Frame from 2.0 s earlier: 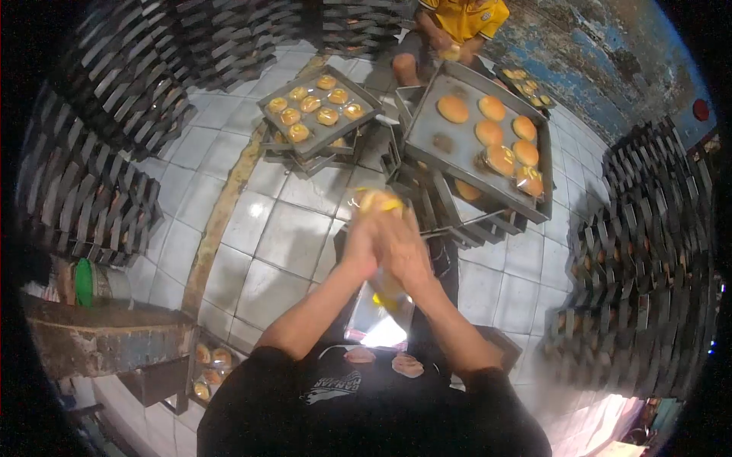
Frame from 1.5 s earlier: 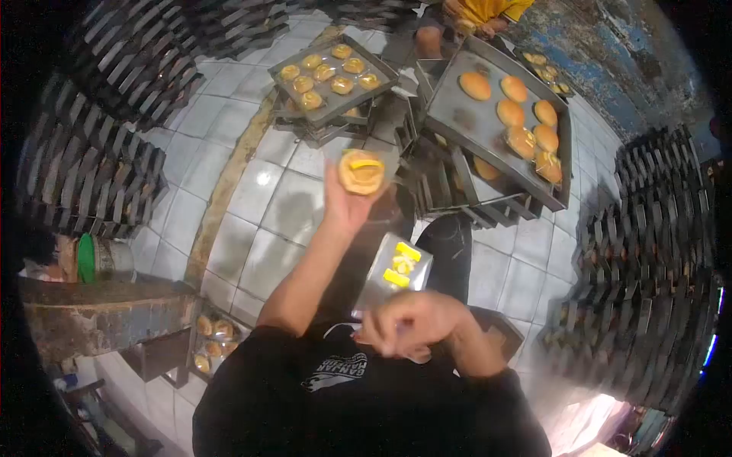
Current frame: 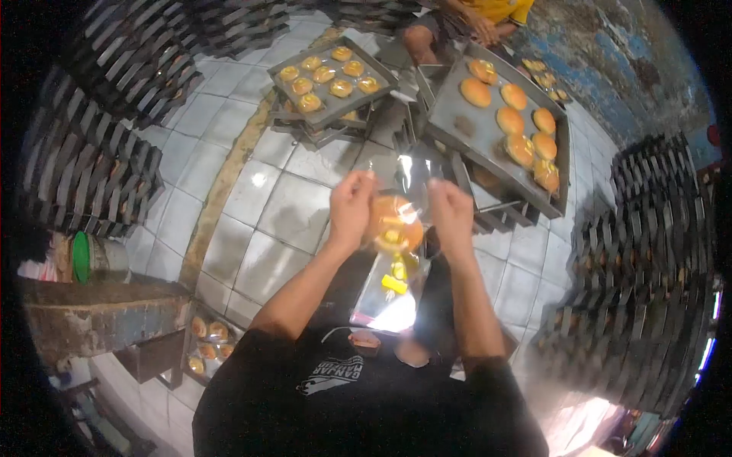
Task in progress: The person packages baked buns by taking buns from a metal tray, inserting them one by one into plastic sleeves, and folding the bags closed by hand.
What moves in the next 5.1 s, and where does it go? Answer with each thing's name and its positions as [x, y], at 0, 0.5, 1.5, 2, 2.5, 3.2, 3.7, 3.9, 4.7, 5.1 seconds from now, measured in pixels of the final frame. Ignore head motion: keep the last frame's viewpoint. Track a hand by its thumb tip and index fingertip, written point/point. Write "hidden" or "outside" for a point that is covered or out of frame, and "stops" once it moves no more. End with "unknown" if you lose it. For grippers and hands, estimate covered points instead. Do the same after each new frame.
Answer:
round golden bun: [396, 224] [435, 193] [451, 120] stops
round golden bun: [510, 121] [510, 121] [510, 121] [509, 127] [484, 147] [401, 194] [380, 175] [398, 184] [397, 235] [397, 225]
clear plastic sleeve with yellow label: [397, 221] [435, 191] [451, 118] stops
clear plastic sleeve with yellow label: [395, 280] [395, 280] [394, 193] [390, 197] [365, 151] [400, 183] [380, 174] [398, 185] [398, 230] [397, 224]
left hand: [379, 185]/[383, 195] [388, 195]/[400, 190] [395, 223]/[403, 228] [390, 220]/[397, 221] [369, 169]/[377, 170] [395, 204]/[404, 197] [345, 166]/[382, 161] [367, 164]/[402, 166] [383, 187]/[389, 197] [365, 215]/[371, 218]
right hand: [434, 184]/[429, 203] [454, 220]/[446, 221] [520, 147]/[524, 137] [511, 114]/[517, 109] [486, 150]/[493, 140] [402, 232]/[403, 200] [398, 241]/[401, 231] [380, 269]/[394, 263] [428, 197]/[427, 207] [412, 247]/[404, 256]

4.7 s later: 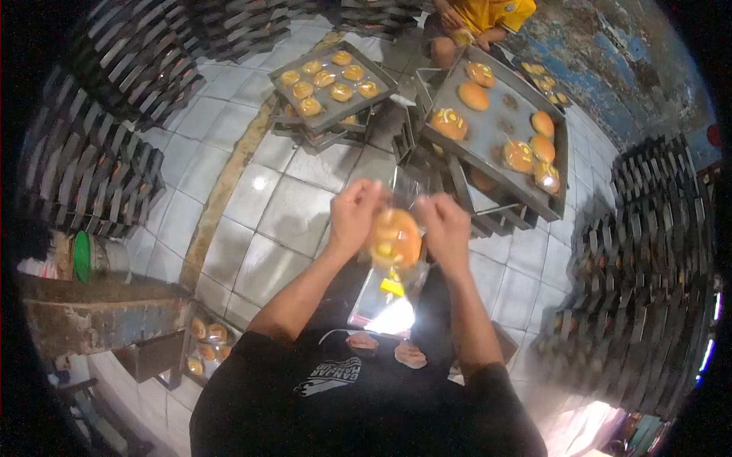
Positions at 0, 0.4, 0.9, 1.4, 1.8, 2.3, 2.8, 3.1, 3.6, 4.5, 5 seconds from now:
round golden bun: [395, 238] [394, 228] [485, 125] stops
round golden bun: [542, 149] [542, 149] [542, 149] [542, 149] [542, 148] [536, 126] [421, 221] [396, 206] [390, 188] [395, 244] [405, 234]
clear plastic sleeve with yellow label: [396, 233] [394, 227] [485, 123] stops
clear plastic sleeve with yellow label: [389, 290] [389, 290] [390, 279] [407, 231] [384, 213] [383, 182] [412, 179] [392, 191] [390, 188] [396, 238] [405, 233]
left hand: [379, 190]/[385, 199] [362, 218]/[368, 221] [382, 269]/[391, 254] [397, 236]/[403, 241] [389, 216]/[396, 220] [381, 191]/[390, 194] [407, 190]/[422, 194] [397, 209]/[402, 198] [367, 175]/[401, 180] [379, 193]/[383, 208] [374, 224]/[380, 228]
right hand: [424, 199]/[423, 209] [408, 250]/[400, 258] [434, 250]/[438, 233] [499, 253]/[501, 238] [545, 133]/[552, 144] [535, 122]/[537, 117] [429, 238]/[433, 218] [398, 243]/[397, 215] [386, 245]/[390, 240] [425, 204]/[425, 216] [428, 256]/[418, 256]

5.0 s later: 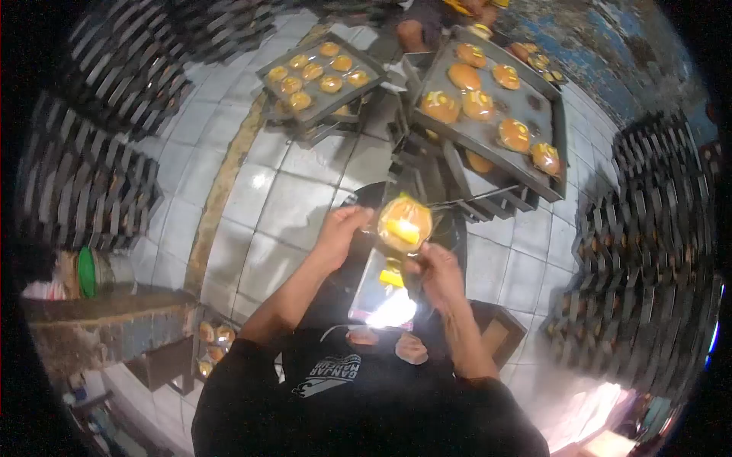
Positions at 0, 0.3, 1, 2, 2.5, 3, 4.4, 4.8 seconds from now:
round golden bun: [404, 223] [537, 113] [541, 107] stops
round golden bun: [464, 77] [464, 77] [464, 77] [479, 97] [414, 211] [389, 183] [359, 185] [367, 192]
clear plastic sleeve with yellow label: [404, 222] [536, 111] [541, 106] stops
clear plastic sleeve with yellow label: [389, 281] [395, 270] [385, 202] [359, 165] [395, 181] [388, 178] [359, 181] [368, 188]
left hand: [367, 216]/[374, 219] [401, 249]/[407, 220] [383, 218]/[390, 222] [354, 181]/[366, 184] [398, 187]/[416, 190] [381, 183]/[392, 172] [324, 167]/[357, 161] [332, 174]/[363, 168]
right hand: [426, 245]/[415, 246] [548, 174]/[564, 162] [480, 236]/[482, 240] [479, 104]/[474, 92] [417, 231]/[421, 209] [392, 229]/[388, 195] [383, 338]/[392, 334] [374, 310]/[382, 308]

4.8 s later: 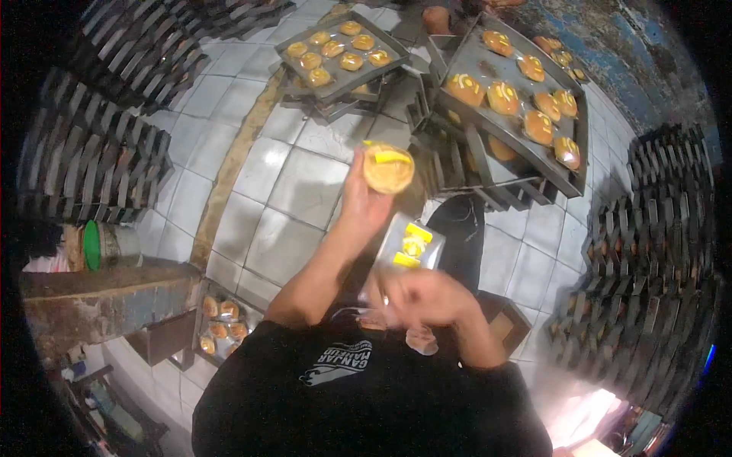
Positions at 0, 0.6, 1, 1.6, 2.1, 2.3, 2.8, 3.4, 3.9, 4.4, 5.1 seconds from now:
round golden bun: [388, 169] [411, 204] [411, 205] [416, 190] [340, 17] stops
round golden bun: hidden hidden hidden hidden hidden hidden [498, 149] [433, 208] [397, 187] [402, 160] [411, 208]
clear plastic sleeve with yellow label: [388, 166] [411, 201] [413, 201] [416, 188] [340, 16] stops
clear plastic sleeve with yellow label: [411, 247] [411, 247] [411, 247] [411, 247] [406, 250] [421, 250] [415, 170] [413, 140] [389, 152] [405, 158] [410, 204]
left hand: [353, 148]/[385, 144] [406, 172]/[406, 173] [373, 155]/[383, 169] [378, 183]/[385, 189] [395, 247]/[406, 232] [416, 265]/[430, 249] [400, 194]/[405, 204] [407, 148]/[410, 153] [391, 168]/[408, 167] [376, 148]/[414, 147] [402, 172]/[415, 178]
right hand: [391, 291]/[400, 289] [442, 186]/[442, 189] [457, 165]/[451, 186] [438, 210]/[429, 222] [426, 245]/[431, 221] [443, 280]/[445, 261] [502, 130]/[510, 128] [444, 221]/[459, 190] [408, 224]/[406, 194] [414, 223]/[414, 215] [436, 189]/[439, 192]

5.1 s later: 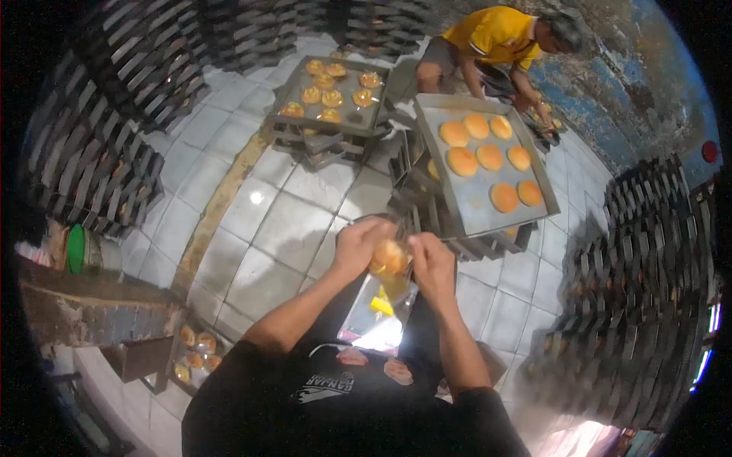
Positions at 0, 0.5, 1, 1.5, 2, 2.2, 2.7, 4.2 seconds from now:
round golden bun: [389, 257] [370, 258] [475, 198] stops
round golden bun: [461, 161] [461, 161] [461, 161] [461, 161] [458, 160] [459, 162] [400, 256] [373, 248]
clear plastic sleeve with yellow label: [389, 254] [371, 257] [476, 199] stops
clear plastic sleeve with yellow label: [380, 306] [380, 306] [402, 299] [420, 293] [397, 227] [389, 220] [386, 192] [376, 244]
left hand: [383, 225]/[394, 230] [348, 249]/[352, 252] [388, 282]/[397, 262] [389, 300]/[389, 302] [382, 250]/[385, 260] [376, 247]/[383, 254] [380, 200]/[386, 205] [351, 220]/[360, 214]
right hand: [412, 241]/[415, 243] [401, 274]/[399, 282] [487, 239]/[500, 228] [479, 299]/[471, 294] [456, 144]/[466, 141] [449, 164]/[467, 145] [410, 266]/[417, 246] [392, 263]/[398, 255]

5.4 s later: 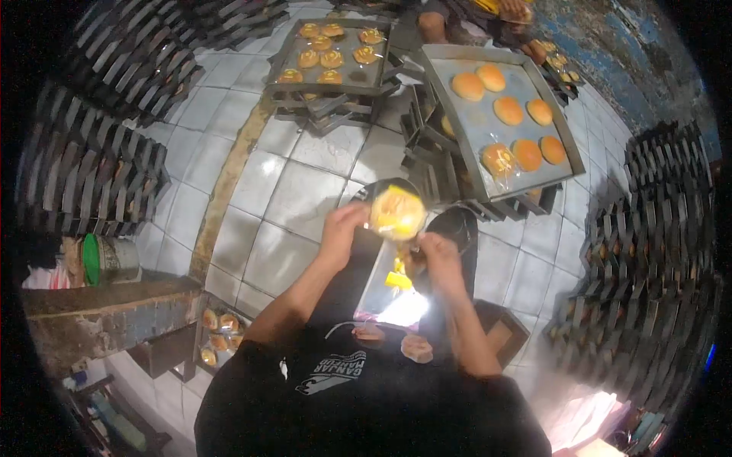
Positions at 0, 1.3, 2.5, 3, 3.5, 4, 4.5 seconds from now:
round golden bun: [396, 214] [475, 118] stops
round golden bun: [526, 154] [526, 154] [388, 209] [397, 184] [395, 223] [402, 220] [391, 210]
clear plastic sleeve with yellow label: [396, 213] [476, 117] stops
clear plastic sleeve with yellow label: [396, 281] [396, 192] [379, 164] [395, 179] [396, 219] [403, 216] [392, 208]
left hand: [367, 214]/[372, 218] [399, 215]/[405, 223] [383, 187]/[399, 187] [372, 168]/[400, 169] [360, 192]/[394, 198] [391, 183]/[399, 187] [358, 214]/[366, 221]
right hand: [419, 236]/[410, 248] [538, 144]/[541, 147] [389, 250]/[393, 218] [404, 233]/[400, 216] [409, 244]/[412, 230] [422, 200]/[421, 203] [429, 216]/[428, 236]

